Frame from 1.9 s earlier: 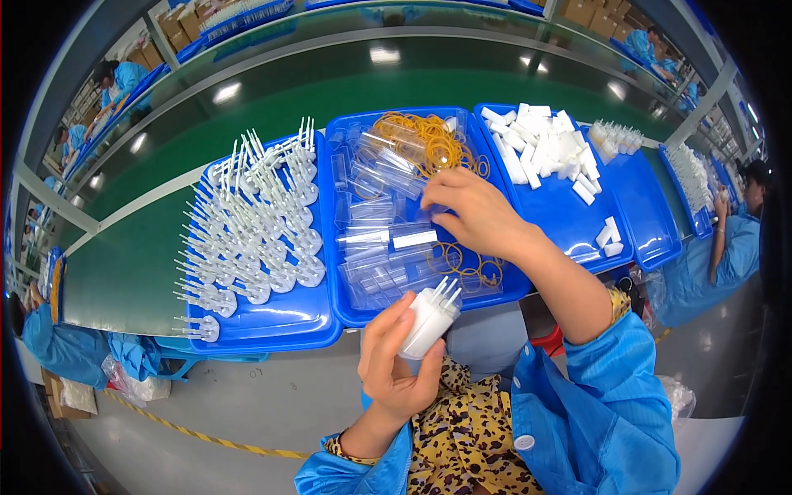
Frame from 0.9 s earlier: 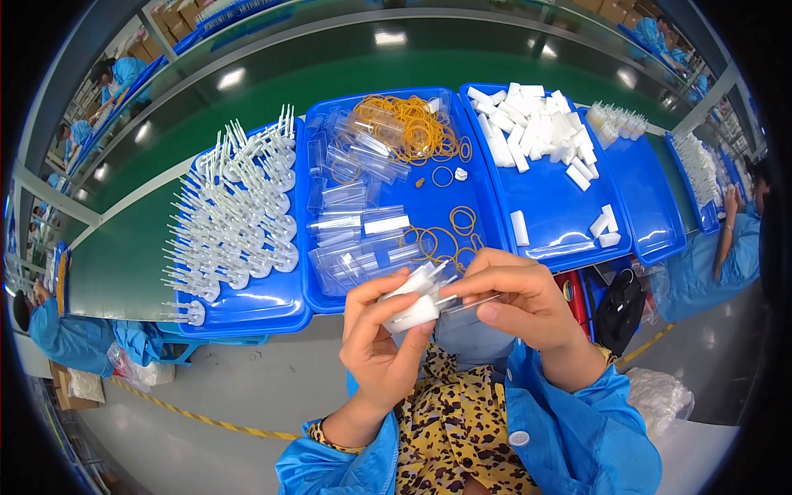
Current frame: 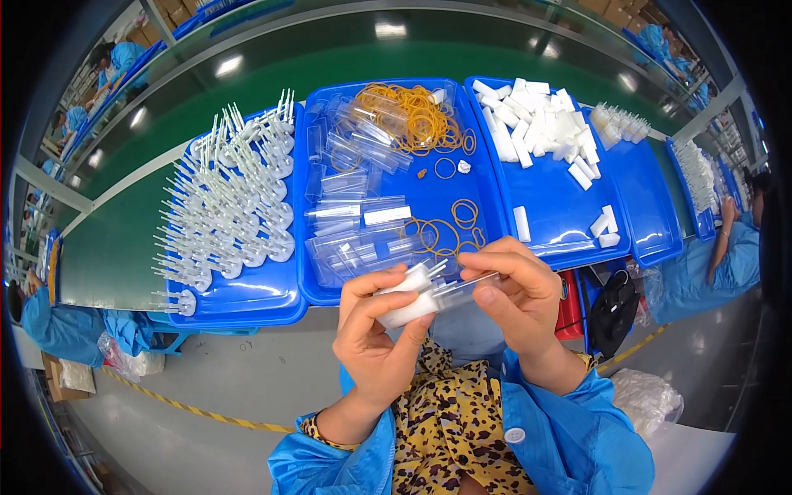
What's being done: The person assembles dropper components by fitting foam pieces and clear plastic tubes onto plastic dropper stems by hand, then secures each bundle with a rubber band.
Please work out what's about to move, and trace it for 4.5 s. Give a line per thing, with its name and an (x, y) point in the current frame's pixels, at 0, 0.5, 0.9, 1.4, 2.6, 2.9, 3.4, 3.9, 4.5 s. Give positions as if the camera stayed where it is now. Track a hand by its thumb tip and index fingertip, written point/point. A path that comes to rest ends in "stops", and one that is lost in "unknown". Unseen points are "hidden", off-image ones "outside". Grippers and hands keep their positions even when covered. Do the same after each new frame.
white dropper stem assembly with foam pieces: (408, 297) (412, 301) (412, 301) (435, 285) (383, 295) (396, 293) (382, 297) (400, 296) (405, 297)
clear plastic tube: (467, 291) (467, 295) (460, 294) (455, 271) hidden hidden hidden hidden hidden
clear plastic tube: (386, 210) (386, 210) (386, 210) (386, 210) (388, 209) (386, 221) (462, 228) (457, 322) (457, 311)
left hand: (433, 313)/(416, 296) (434, 317)/(418, 301) (435, 317)/(421, 301) (437, 311)/(432, 289) (394, 322)/(377, 312) (401, 316)/(381, 304) (390, 323)/(351, 300) (417, 314)/(396, 289) (416, 324)/(396, 300)
right hand: (474, 290)/(465, 258) (462, 298)/(466, 259) (462, 291)/(459, 257) (426, 324)/(480, 217) (409, 213)/(404, 197) (390, 216)/(399, 202) (476, 236)/(473, 215) (471, 295)/(436, 273) (467, 306)/(449, 298)

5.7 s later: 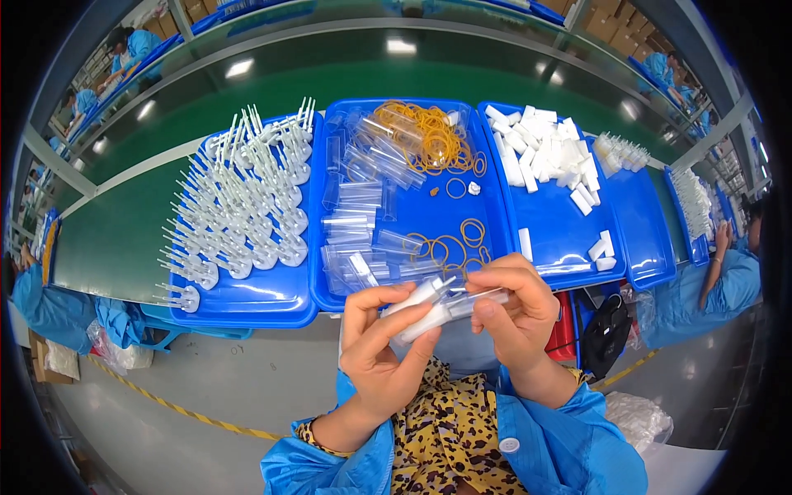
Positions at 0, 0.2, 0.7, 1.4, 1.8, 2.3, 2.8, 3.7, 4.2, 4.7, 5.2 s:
white dropper stem assembly with foam pieces: (420, 311) (417, 313) (434, 290) (437, 292) (455, 301) (465, 306) (482, 300) (425, 309) (415, 296) (416, 302) (406, 297)
clear plastic tube: (474, 303) (466, 303) (457, 275) (443, 293) hidden hidden hidden hidden hidden hidden hidden
yellow rubber band: hidden hidden hidden hidden hidden hidden hidden hidden (491, 172) (449, 291) (412, 297)
left hand: (438, 330)/(428, 306) (439, 334)/(431, 310) (440, 319)/(416, 284) (444, 318)/(407, 295) (433, 337)/(414, 277) (475, 335)/(445, 282) (487, 338)/(472, 281) (426, 324)/(403, 289) (411, 309)/(396, 273) (419, 308)/(396, 270) (360, 294)/(384, 267)
right hand: (471, 303)/(471, 275) (469, 301)/(470, 271) (429, 327)/(485, 228) (424, 324)/(459, 264) (472, 286)/(459, 257) (488, 251)/(458, 268) (479, 242)/(457, 279) (481, 161)/(491, 152) (503, 154)/(503, 159) (448, 319)/(430, 237) (435, 314)/(429, 261)

